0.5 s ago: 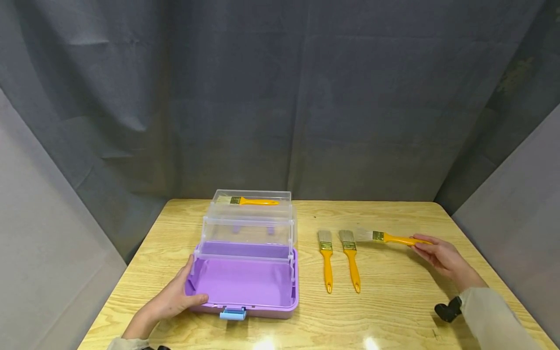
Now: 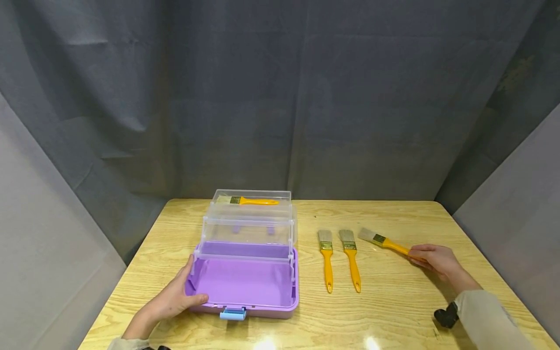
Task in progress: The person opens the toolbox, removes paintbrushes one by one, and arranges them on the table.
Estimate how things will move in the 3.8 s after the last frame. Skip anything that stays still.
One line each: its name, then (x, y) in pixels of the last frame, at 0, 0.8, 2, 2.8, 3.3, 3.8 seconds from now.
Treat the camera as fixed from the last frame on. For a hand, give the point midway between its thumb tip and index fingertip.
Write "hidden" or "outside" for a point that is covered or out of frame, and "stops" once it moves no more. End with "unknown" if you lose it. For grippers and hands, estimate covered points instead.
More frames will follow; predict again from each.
yellow-handled paintbrush: (390, 245) (378, 254) (374, 258) (369, 265) stops
right hand: (411, 249) (390, 265) (382, 268) (383, 259) (355, 230) unknown

